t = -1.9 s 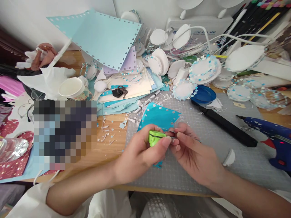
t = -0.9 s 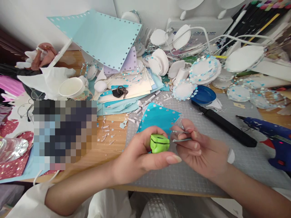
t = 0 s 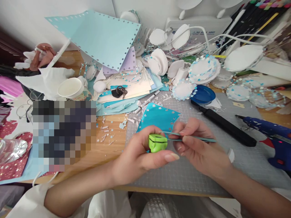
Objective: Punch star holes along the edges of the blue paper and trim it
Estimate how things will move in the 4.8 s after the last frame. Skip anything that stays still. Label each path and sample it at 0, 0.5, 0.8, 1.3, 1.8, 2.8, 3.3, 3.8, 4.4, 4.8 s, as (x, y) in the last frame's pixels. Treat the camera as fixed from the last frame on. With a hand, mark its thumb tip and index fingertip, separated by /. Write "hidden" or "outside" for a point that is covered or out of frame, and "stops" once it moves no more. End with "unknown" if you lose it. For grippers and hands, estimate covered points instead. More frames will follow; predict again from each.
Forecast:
green craft punch: (158, 143) (159, 144) (160, 145) (158, 145) (156, 145) (157, 146) (156, 146) (156, 145) (157, 140) (165, 154)
teal tweezers: (190, 138) (181, 138) (176, 138) (186, 136) (201, 131) (196, 139) (193, 142) (185, 141) (166, 133) (170, 141)
left hand: (179, 156)/(163, 146) (179, 153)/(167, 149) (180, 155)/(171, 149) (181, 163)/(165, 146) (170, 155)/(167, 142) (174, 164)/(162, 159) (178, 156)/(159, 159) (176, 153)/(158, 155) (170, 150)/(156, 146) (178, 165)/(172, 152)
right hand: (185, 139)/(189, 138) (180, 137)/(183, 136) (180, 136)/(184, 134) (195, 134)/(197, 133) (211, 136)/(214, 133) (194, 141)/(194, 138) (181, 144)/(180, 142) (172, 142)/(176, 143) (170, 135)/(167, 131) (171, 139)/(165, 140)

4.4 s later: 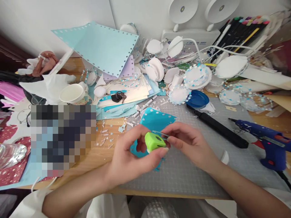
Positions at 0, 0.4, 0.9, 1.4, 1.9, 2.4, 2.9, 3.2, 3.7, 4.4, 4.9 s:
green craft punch: (154, 142) (161, 155) (155, 144) (129, 118) (145, 126) (139, 125) (166, 159) (173, 137) (197, 117) (195, 118) (173, 139)
teal tweezers: (163, 136) (167, 143) (166, 141) (168, 133) (171, 140) (177, 132) (184, 145) (190, 131) (207, 121) (209, 118) (186, 134)
bright blue punched paper sheet: (156, 125) (156, 125) (156, 125) (156, 125) (156, 125) (156, 125) (156, 125) (156, 125) (156, 125) (140, 111) (143, 118)
left hand: (167, 152)/(153, 148) (174, 166)/(168, 153) (165, 150)/(155, 149) (131, 113)/(134, 129) (140, 116)/(160, 134) (134, 111)/(149, 134) (160, 148)/(172, 165) (171, 155)/(184, 185) (126, 182)/(131, 163) (133, 110)/(128, 118) (136, 119)/(133, 126)
right hand: (167, 138)/(164, 134) (168, 141)/(162, 142) (167, 143)/(164, 142) (173, 137)/(170, 137) (179, 143)/(171, 145) (178, 131)/(174, 130) (171, 177)/(161, 145) (174, 140)/(162, 136) (203, 112)/(183, 116) (198, 117)/(179, 121) (171, 143)/(172, 150)

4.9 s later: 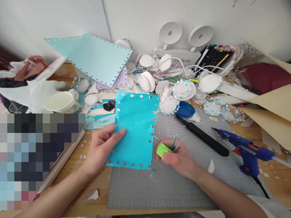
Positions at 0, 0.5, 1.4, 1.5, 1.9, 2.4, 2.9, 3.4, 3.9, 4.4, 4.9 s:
green craft punch: (163, 151) (161, 154) (156, 164) (156, 164) (162, 161) (141, 157) (139, 155) (151, 152) (160, 139) (152, 152) (149, 162)
teal tweezers: (176, 146) (171, 151) (166, 157) (166, 157) (174, 153) (154, 155) (155, 158) (160, 150) (170, 141) (160, 148) (159, 157)
bright blue punched paper sheet: (135, 130) (137, 134) (145, 141) (145, 142) (145, 154) (136, 131) (134, 130) (138, 133) (133, 125) (136, 126) (146, 128)
left hand: (128, 131)/(125, 139) (131, 134)/(130, 143) (134, 141)/(136, 146) (135, 141)/(136, 147) (119, 137)/(138, 137) (143, 172)/(153, 147) (141, 161)/(145, 164) (143, 146)/(145, 148) (135, 138)/(134, 135) (140, 144)/(134, 157) (141, 148)/(131, 169)
right hand: (161, 156)/(163, 162) (153, 160)/(167, 164) (151, 173)/(162, 170) (151, 174)/(162, 172) (156, 167)/(166, 167) (131, 161)/(149, 165) (131, 160)/(144, 173) (145, 158)/(160, 161) (158, 132)/(152, 148) (145, 155)/(156, 165) (142, 171)/(143, 172)

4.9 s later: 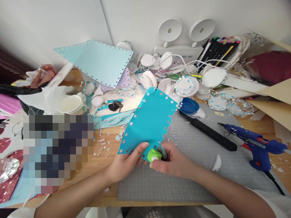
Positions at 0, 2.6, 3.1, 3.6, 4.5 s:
green craft punch: (154, 156) (161, 140) (160, 142) (160, 155) (165, 125)
teal tweezers: (163, 152) (169, 138) (168, 140) hidden hidden
bright blue punched paper sheet: (149, 124) (153, 123) (151, 125) (152, 136) hidden
right hand: (148, 164)/(148, 166) (157, 142)/(168, 156) (153, 145)/(166, 156) (157, 155)/(161, 166) (167, 121)/(162, 123)

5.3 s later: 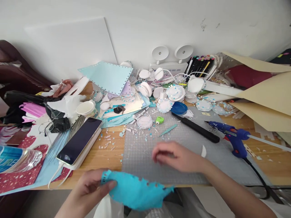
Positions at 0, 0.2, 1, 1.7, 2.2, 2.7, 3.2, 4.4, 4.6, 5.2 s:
bright blue punched paper sheet: (135, 191) (136, 205) (148, 167) (150, 170) (147, 167) (147, 169) (144, 169) (147, 168) (148, 169) (143, 167)
left hand: (116, 180)/(122, 184) (120, 190)/(125, 194) (138, 154)/(143, 148) (144, 151)/(146, 156) unknown
right hand: (159, 154)/(154, 159) (161, 156)/(155, 156) (156, 153)/(155, 157) (154, 153)/(149, 146) (151, 152)/(149, 156) (152, 152)/(148, 154) (153, 157)/(146, 154) (164, 167)/(153, 156) (163, 166)/(151, 156) (163, 155)/(160, 157)

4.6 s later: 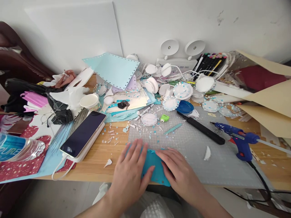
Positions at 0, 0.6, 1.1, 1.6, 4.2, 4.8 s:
bright blue punched paper sheet: (152, 166) (147, 164) (146, 164) (146, 164) (144, 162) (145, 159)
black utility knife: (203, 128) (203, 128) (203, 128) (203, 128) (194, 124) (198, 168)
left hand: (151, 167)/(149, 146) (159, 176)/(160, 152) (159, 176)/(160, 151) (159, 175)/(162, 151) outside (155, 172)/(164, 153)
right hand: (166, 163)/(155, 153) (167, 153)/(164, 155) (168, 153)/(163, 156) (175, 164)/(163, 160) (197, 128)/(195, 121) (217, 180)/(196, 166)

